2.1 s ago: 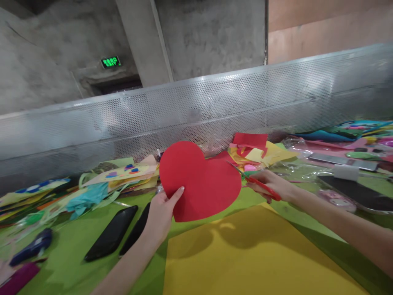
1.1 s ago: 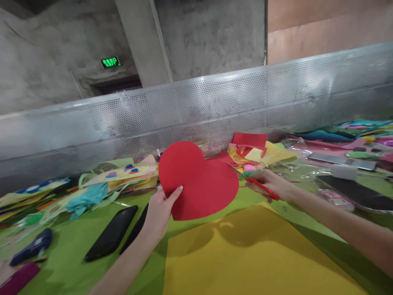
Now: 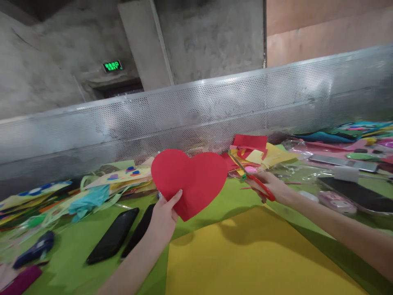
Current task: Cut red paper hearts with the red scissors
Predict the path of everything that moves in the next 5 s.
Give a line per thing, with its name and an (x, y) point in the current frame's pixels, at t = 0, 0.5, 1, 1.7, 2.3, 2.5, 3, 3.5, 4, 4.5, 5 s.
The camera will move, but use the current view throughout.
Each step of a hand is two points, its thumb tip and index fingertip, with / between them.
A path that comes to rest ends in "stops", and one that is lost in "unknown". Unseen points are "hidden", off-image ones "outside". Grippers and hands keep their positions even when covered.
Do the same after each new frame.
red paper heart: (189, 182) (191, 181) (191, 182) (193, 182) (195, 184) (196, 185) (200, 187) stops
red-handled scissors: (254, 179) (251, 179) (250, 193) (253, 191) (253, 180) stops
left hand: (182, 190)/(178, 181) (187, 194)/(182, 184) (187, 192)/(182, 184) (188, 192)/(184, 185) (190, 194)/(186, 185) (191, 194)/(187, 185) (194, 195)/(191, 187) stops
right hand: (244, 183)/(255, 189) (242, 183)/(247, 188) (238, 191)/(250, 196) (240, 189)/(248, 194) (244, 177)/(249, 186) (244, 179)/(251, 187) (246, 181)/(254, 187) stops

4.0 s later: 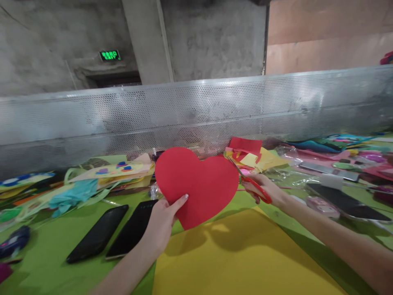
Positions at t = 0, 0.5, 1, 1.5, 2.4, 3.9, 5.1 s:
red-handled scissors: (251, 180) (250, 180) (250, 180) (251, 180) (251, 180) (247, 187) (246, 187)
right hand: (240, 183)/(247, 191) (240, 184)/(246, 190) (240, 185)/(248, 191) (240, 185)/(251, 191) (240, 182)/(250, 190) (235, 189)/(245, 196) (235, 189)/(243, 196)

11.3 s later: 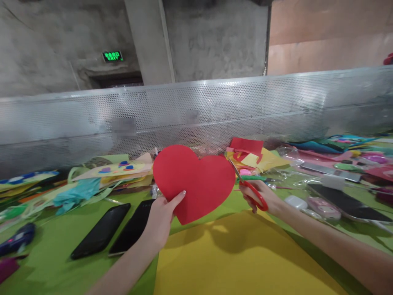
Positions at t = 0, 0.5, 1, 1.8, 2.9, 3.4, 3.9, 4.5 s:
red paper heart: (193, 183) (193, 183) (193, 183) (186, 181) (224, 259) stops
red-handled scissors: (248, 185) (248, 185) (248, 184) (248, 178) (244, 189) (243, 192) (240, 193) (240, 194)
left hand: (186, 189)/(184, 187) (186, 190)/(184, 186) (186, 190)/(184, 187) (179, 189)/(178, 186) (211, 223)/(213, 229) unknown
right hand: (237, 189)/(248, 196) (237, 189)/(248, 196) (238, 186)/(248, 195) (239, 178)/(245, 187) (237, 182)/(237, 191) (234, 187)/(235, 194) (230, 190)/(233, 197) (230, 190)/(233, 197)

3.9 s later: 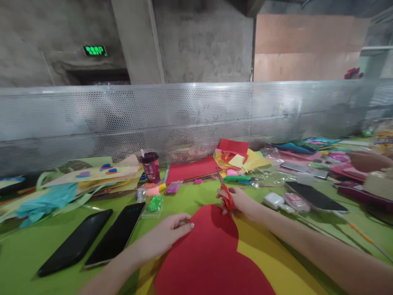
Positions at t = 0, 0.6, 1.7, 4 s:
red paper heart: (208, 259) (208, 259) (184, 233) (163, 198)
red-handled scissors: (225, 193) (225, 193) (230, 186) (212, 183)
left hand: (196, 223)/(200, 222) (196, 224)/(199, 222) (172, 203)/(175, 204) (143, 214)/(145, 202)
right hand: (216, 190)/(218, 196) (216, 190)/(219, 197) (222, 185)/(223, 192) (198, 185)/(200, 190)

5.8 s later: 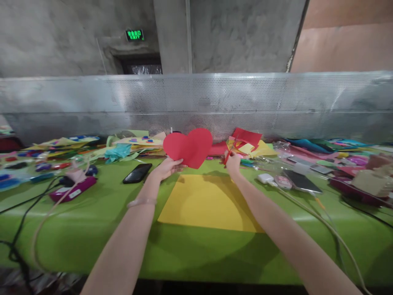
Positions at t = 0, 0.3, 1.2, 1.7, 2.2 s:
red paper heart: (190, 148) (186, 141) (189, 142) stops
red-handled scissors: (229, 152) (213, 163) (211, 164) stops
right hand: (223, 152)/(220, 156) (208, 159)/(208, 164) (204, 161)/(206, 166) stops

